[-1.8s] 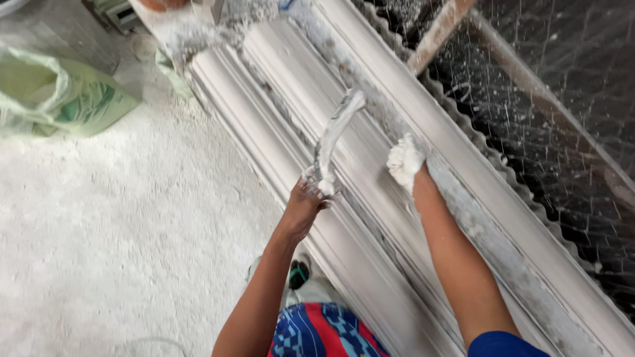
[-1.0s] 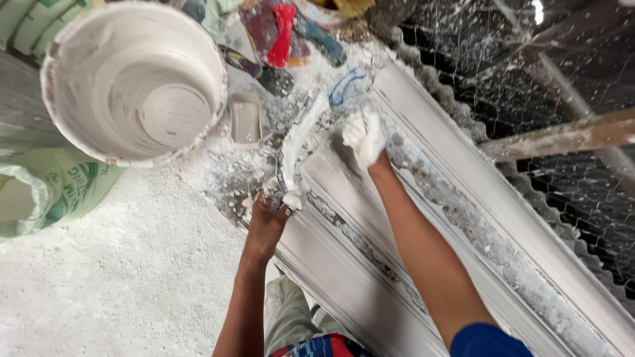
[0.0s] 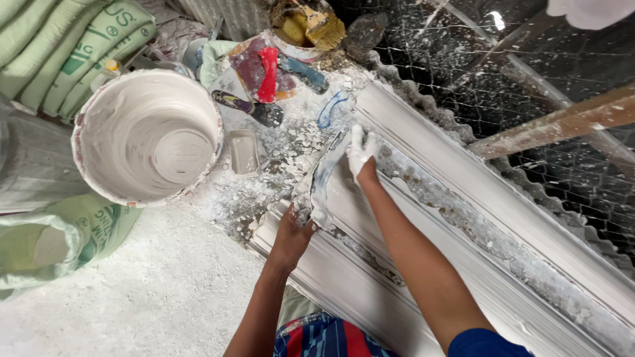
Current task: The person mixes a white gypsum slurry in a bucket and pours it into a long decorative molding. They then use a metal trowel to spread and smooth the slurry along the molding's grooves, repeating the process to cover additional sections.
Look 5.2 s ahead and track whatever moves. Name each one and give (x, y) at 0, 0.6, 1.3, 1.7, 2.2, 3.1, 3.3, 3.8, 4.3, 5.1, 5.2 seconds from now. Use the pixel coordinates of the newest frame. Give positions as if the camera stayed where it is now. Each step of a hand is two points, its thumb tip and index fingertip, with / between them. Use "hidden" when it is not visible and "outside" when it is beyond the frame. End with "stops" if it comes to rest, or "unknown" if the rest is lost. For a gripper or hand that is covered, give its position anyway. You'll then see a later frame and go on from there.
curved plaster-coated scraper: (324, 174) (298, 148) (323, 166) (323, 172) (320, 170) (336, 161) (334, 163) (323, 169) (325, 159) stops
left hand: (317, 220)/(315, 198) (291, 206)/(281, 187) (310, 206)/(303, 198) (316, 213)/(304, 202) (306, 210)/(297, 195) (285, 188)/(278, 170) (289, 190)/(282, 176) (305, 208)/(298, 199) (288, 202)/(284, 184) (205, 244)/(197, 229) (198, 252)/(186, 239)
right hand: (355, 123)/(359, 126) (368, 120)/(366, 137) (340, 157)/(348, 125) (331, 176)/(336, 139) (330, 172)/(334, 140) (350, 159)/(359, 140) (347, 162)/(356, 144) (330, 171)/(338, 145) (336, 159)/(349, 140) stops

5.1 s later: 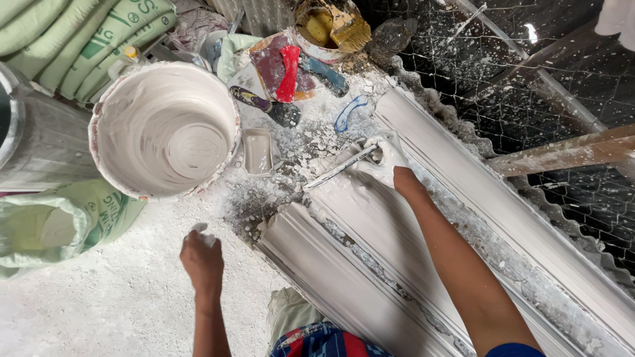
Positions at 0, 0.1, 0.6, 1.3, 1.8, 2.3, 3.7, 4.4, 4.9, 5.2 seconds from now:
curved plaster-coated scraper: (341, 167) (340, 167) (337, 172) (335, 174) (336, 175) (338, 173) (423, 247) (503, 316) outside outside
left hand: (212, 239)/(206, 224) (205, 247)/(194, 233) (216, 235)/(195, 216) (313, 215)/(301, 199) (317, 215)/(310, 206) (323, 216)/(311, 204) (406, 299)/(403, 276) outside/(497, 355) outside outside
right hand: (356, 167)/(367, 148) (355, 167)/(366, 148) (351, 172)/(363, 153) (348, 176)/(359, 154) (344, 178)/(351, 146) (344, 178)/(354, 135) (430, 254)/(436, 220) (530, 320)/(525, 310) outside/(583, 350) outside

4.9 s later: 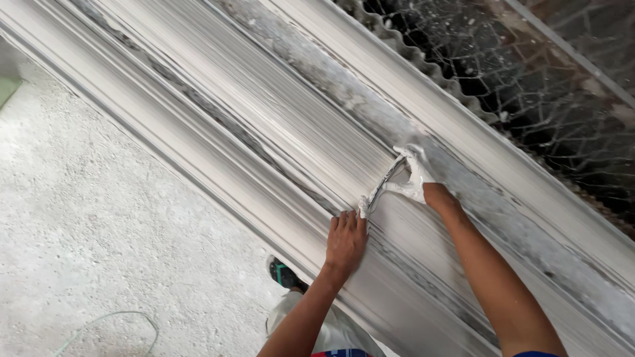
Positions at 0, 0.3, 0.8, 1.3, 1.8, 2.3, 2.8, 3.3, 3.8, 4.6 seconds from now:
curved plaster-coated scraper: (382, 182) (422, 220) (494, 274) (581, 346) outside outside outside outside outside (619, 344)
left hand: (365, 233)/(360, 210) (409, 272)/(404, 250) (492, 333)/(488, 314) outside outside outside outside outside outside outside
right hand: (394, 190)/(400, 159) (436, 221)/(438, 196) (517, 269)/(514, 260) (576, 346)/(589, 300) outside/(632, 341) outside outside outside outside outside

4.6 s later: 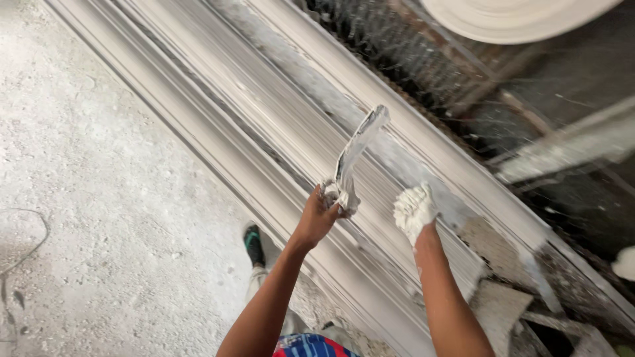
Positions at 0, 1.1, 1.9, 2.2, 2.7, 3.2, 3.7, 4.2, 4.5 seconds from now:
curved plaster-coated scraper: (353, 150) (240, 73) (254, 96) (240, 83) (270, 109) (312, 150) (381, 215) (444, 286) (453, 298)
left hand: (343, 200)/(343, 181) (223, 106)/(222, 100) (236, 124)/(229, 115) (225, 116)/(218, 103) (255, 148)/(250, 134) (293, 186)/(290, 172) (363, 253)/(361, 238) (417, 318)/(416, 306) (429, 330)/(427, 323)
right hand: (424, 181)/(422, 202) (261, 76)/(273, 51) (262, 96)/(270, 66) (248, 81)/(259, 57) (270, 110)/(284, 77) (313, 154)/(330, 117) (390, 221)/(406, 200) (460, 267)/(470, 246) (463, 299)/(437, 292)

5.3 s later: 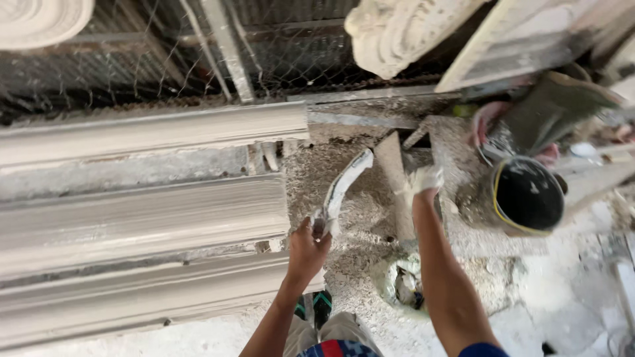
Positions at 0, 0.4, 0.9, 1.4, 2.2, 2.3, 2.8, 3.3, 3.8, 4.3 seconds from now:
curved plaster-coated scraper: (340, 186) (385, 222) (502, 330) outside outside outside outside outside outside outside
left hand: (326, 233)/(323, 226) (363, 258)/(362, 245) (466, 341)/(470, 335) outside outside outside outside outside outside outside
right hand: (436, 168)/(421, 164) (476, 235)/(469, 226) outside outside outside outside outside outside outside outside

